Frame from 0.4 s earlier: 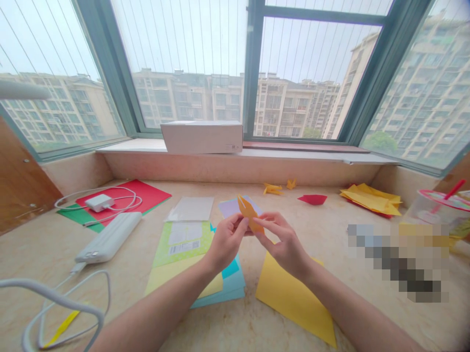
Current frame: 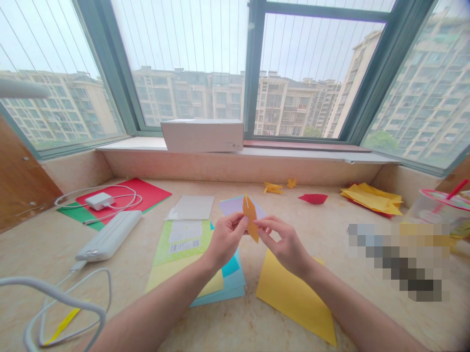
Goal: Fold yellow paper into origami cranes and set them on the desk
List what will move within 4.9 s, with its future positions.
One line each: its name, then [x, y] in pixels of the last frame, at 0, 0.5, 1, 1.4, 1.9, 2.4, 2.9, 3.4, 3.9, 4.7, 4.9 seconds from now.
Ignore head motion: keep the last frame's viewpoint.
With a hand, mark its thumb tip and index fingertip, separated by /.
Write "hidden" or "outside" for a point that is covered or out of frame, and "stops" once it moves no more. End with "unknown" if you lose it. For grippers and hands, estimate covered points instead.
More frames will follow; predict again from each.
partly folded yellow paper crane: [250, 218] [256, 219] [259, 222] [256, 216] [255, 218] [258, 215] [264, 217] [257, 218] [256, 218] [258, 213] [274, 207]
black smartphone: [402, 270] [402, 270] [402, 270] [402, 270] [402, 270] [402, 270] [402, 270] [402, 270] [402, 270] [378, 231] [310, 206]
left hand: [252, 217]/[257, 217] [257, 221]/[258, 224] [261, 227]/[259, 225] [257, 223]/[257, 222] [259, 224]/[259, 225] [260, 225]/[256, 215] [259, 229]/[257, 220] [261, 229]/[266, 224] [259, 222]/[262, 220] [264, 219]/[265, 221] [275, 205]/[281, 209]
right hand: [260, 232]/[252, 225] [263, 228]/[259, 230] [264, 231]/[259, 231] [260, 231]/[258, 230] [260, 225]/[261, 224] [262, 221]/[258, 215] [273, 219]/[275, 214] [267, 221]/[266, 214] [261, 221]/[261, 217] [366, 242]/[378, 231] [299, 218]/[308, 202]

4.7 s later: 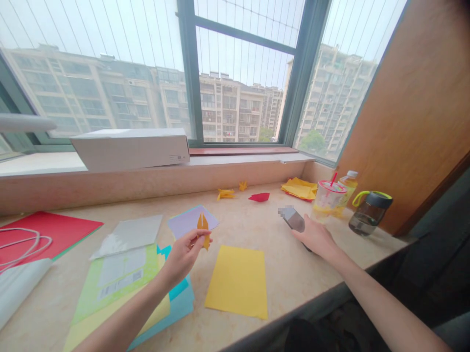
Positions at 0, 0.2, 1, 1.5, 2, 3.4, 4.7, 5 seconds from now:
partly folded yellow paper crane: [203, 229] [218, 220] [202, 203] [194, 194] [182, 190] [179, 226] stops
black smartphone: [295, 221] [243, 215] [202, 216] [203, 211] [192, 204] [200, 184] stops
left hand: [208, 235]/[211, 234] [217, 219]/[226, 219] [196, 204]/[214, 207] [195, 200]/[210, 203] [187, 194]/[201, 197] [176, 229]/[190, 231] [179, 230]/[190, 235] [179, 230]/[190, 235]
right hand: [293, 229]/[300, 218] [242, 224]/[250, 207] [210, 234]/[209, 213] [201, 217]/[210, 204] [187, 218]/[196, 199] [193, 193]/[209, 181] [211, 204]/[208, 209] [211, 204]/[205, 209]

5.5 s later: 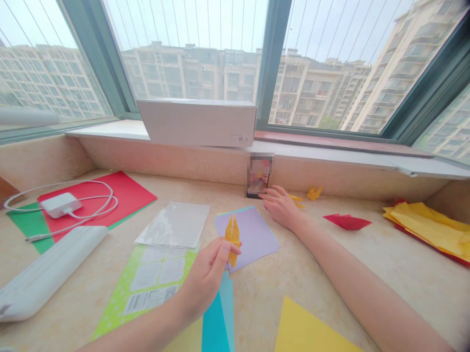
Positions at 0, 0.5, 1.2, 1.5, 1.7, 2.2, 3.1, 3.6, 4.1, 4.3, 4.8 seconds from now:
partly folded yellow paper crane: [233, 240] [232, 240] [233, 240] [233, 240] [233, 240] [235, 240] [269, 281] [257, 303] [261, 314] [263, 315] [266, 308]
left hand: [231, 245]/[241, 258] [230, 244]/[240, 258] [230, 244]/[241, 258] [230, 244]/[241, 258] [230, 245]/[241, 257] [236, 250]/[233, 227] [267, 306]/[265, 262] [254, 302]/[259, 304] [261, 317]/[262, 323] [261, 314]/[258, 330] [263, 320]/[257, 327]
right hand: [266, 205]/[263, 208] [267, 204]/[264, 209] [266, 206]/[263, 210] [269, 203]/[266, 206] [270, 201]/[267, 205] [272, 202]/[265, 204] [281, 319]/[276, 291] [287, 314]/[273, 293] [280, 331]/[274, 282] [281, 325]/[266, 294] [283, 324]/[268, 326]

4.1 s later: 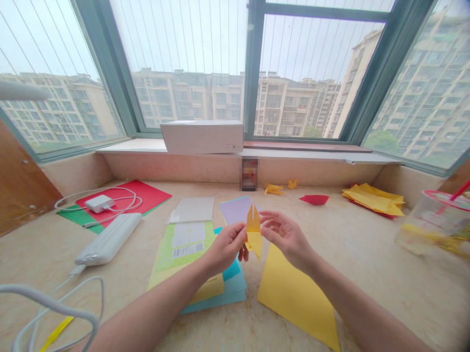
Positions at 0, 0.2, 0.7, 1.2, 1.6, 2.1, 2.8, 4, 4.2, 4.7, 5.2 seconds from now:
partly folded yellow paper crane: [253, 231] [254, 231] [256, 228] [254, 232] [254, 232] [257, 235] [256, 227] [253, 228] [253, 228] [253, 231] [240, 224]
left hand: [253, 227]/[255, 239] [253, 229]/[253, 243] [254, 232]/[252, 243] [256, 231]/[255, 232] [256, 229]/[257, 232] [256, 230]/[260, 237] [256, 230]/[259, 228] [253, 229]/[253, 235] [252, 227]/[254, 239] [254, 230]/[253, 239] [236, 217]/[239, 224]
right hand: [262, 230]/[259, 215] [263, 231]/[255, 220] [264, 231]/[257, 236] [262, 241]/[252, 234] [262, 235]/[254, 234] [259, 231]/[263, 223] [260, 228]/[262, 224] [257, 232]/[253, 231] [254, 236]/[253, 234] [254, 237]/[256, 236] [255, 222]/[250, 227]

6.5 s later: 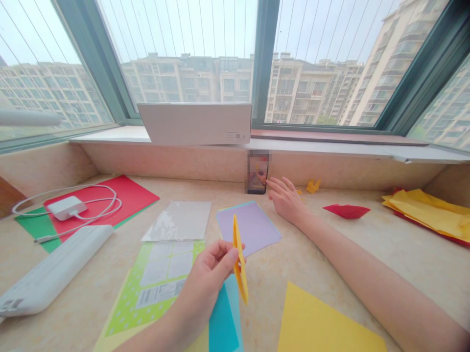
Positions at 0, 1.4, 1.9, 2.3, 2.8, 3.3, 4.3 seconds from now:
partly folded yellow paper crane: [239, 258] [262, 291] [263, 299] [259, 300] [260, 287] [265, 280] [272, 279]
left hand: [240, 249]/[239, 259] [266, 294]/[259, 289] [262, 286]/[258, 290] [259, 282]/[251, 293] [260, 284]/[259, 284] [272, 304]/[269, 293] [259, 292]/[264, 260]
right hand: [273, 196]/[269, 199] [260, 284]/[252, 284] [265, 288]/[256, 292] [263, 292]/[254, 295] [269, 285]/[263, 273] [275, 279]/[278, 252] [284, 286]/[268, 276]

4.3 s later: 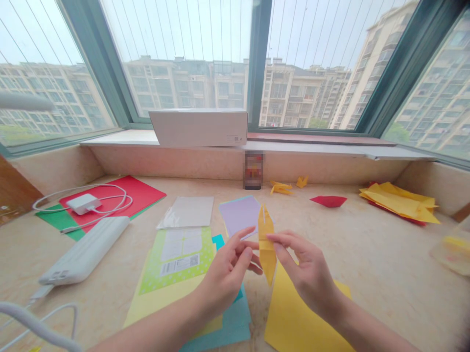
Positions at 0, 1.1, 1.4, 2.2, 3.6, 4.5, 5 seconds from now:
partly folded yellow paper crane: [267, 243] [260, 258] [260, 267] [259, 244] [263, 247] [261, 248] [259, 242]
left hand: [257, 250]/[261, 233] [256, 250]/[249, 227] [260, 254]/[252, 233] [252, 249]/[257, 235] [266, 258]/[262, 253] [265, 256]/[271, 267] [262, 255]/[274, 254]
right hand: [275, 247]/[264, 242] [267, 248]/[273, 240] [261, 251]/[260, 240] [268, 261]/[258, 252] [266, 247]/[261, 244] [264, 256]/[260, 246] [266, 249]/[263, 242]

